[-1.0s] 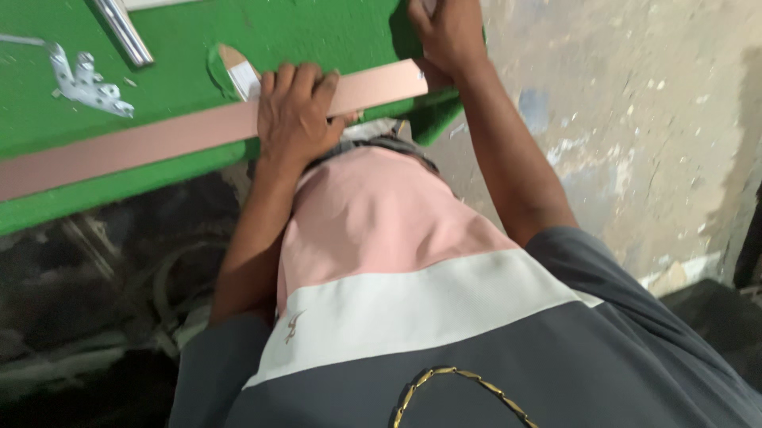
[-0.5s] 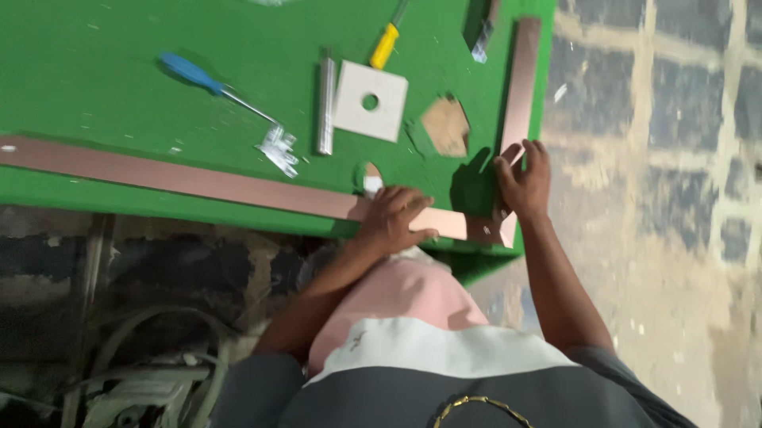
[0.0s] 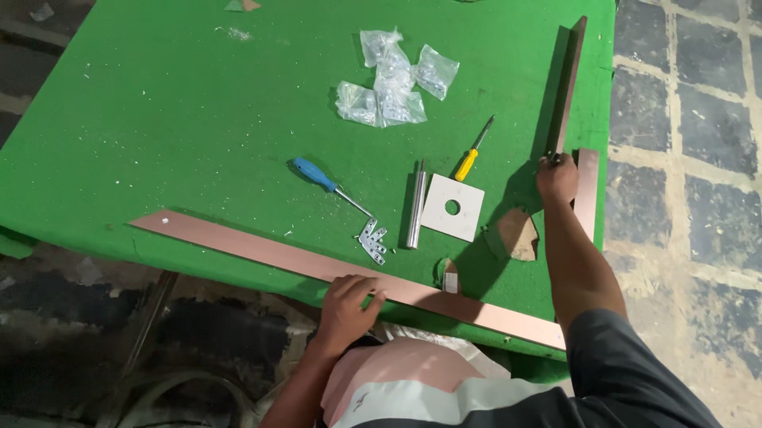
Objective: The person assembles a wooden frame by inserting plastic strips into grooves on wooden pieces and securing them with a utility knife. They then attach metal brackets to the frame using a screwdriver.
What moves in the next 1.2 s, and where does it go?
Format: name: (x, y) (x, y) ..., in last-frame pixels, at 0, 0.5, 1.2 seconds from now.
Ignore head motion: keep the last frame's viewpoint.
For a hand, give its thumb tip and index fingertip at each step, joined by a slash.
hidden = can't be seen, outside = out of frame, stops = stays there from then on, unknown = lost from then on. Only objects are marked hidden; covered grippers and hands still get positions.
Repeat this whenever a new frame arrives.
long copper-pink frame piece: (333, 271) (350, 277) (343, 274)
short copper-pink frame piece: (567, 89) (573, 105) (409, 161)
left hand: (384, 291)/(377, 283) (435, 291)/(431, 279) (472, 231)/(429, 199)
right hand: (538, 146)/(556, 149) (569, 140)/(560, 145) (470, 308)/(475, 302)

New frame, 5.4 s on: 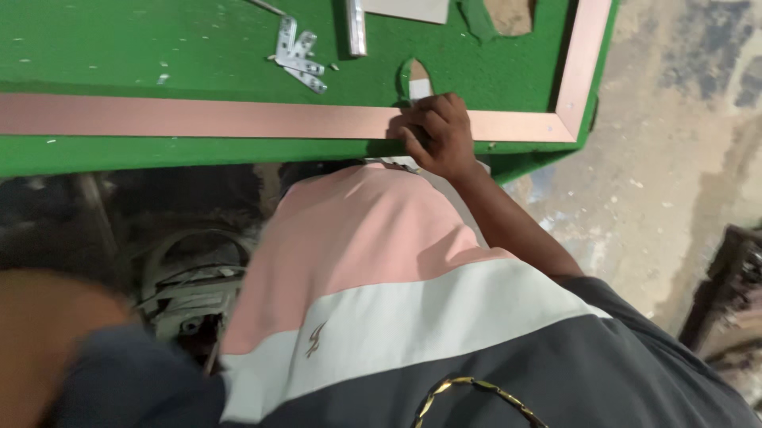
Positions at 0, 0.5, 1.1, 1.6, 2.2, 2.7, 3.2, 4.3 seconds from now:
long copper-pink frame piece: (238, 119) (312, 124) (333, 127) (386, 135) (418, 129) (427, 114) (427, 112) (425, 90)
short copper-pink frame piece: (586, 42) (586, 42) (586, 42) (586, 42) (586, 42) (586, 42) (586, 42) outside
blue-handled screwdriver: (264, 6) outside (431, 103) (575, 150) (591, 124) (597, 126) (589, 114) (572, 114)
right hand: (403, 133)/(410, 120) (398, 131)/(405, 125) (432, 124)/(421, 103) (589, 164)/(614, 159) (657, 135)/(647, 134) (679, 108)/(635, 120) (676, 99)/(635, 113) (575, 109)/(569, 111)

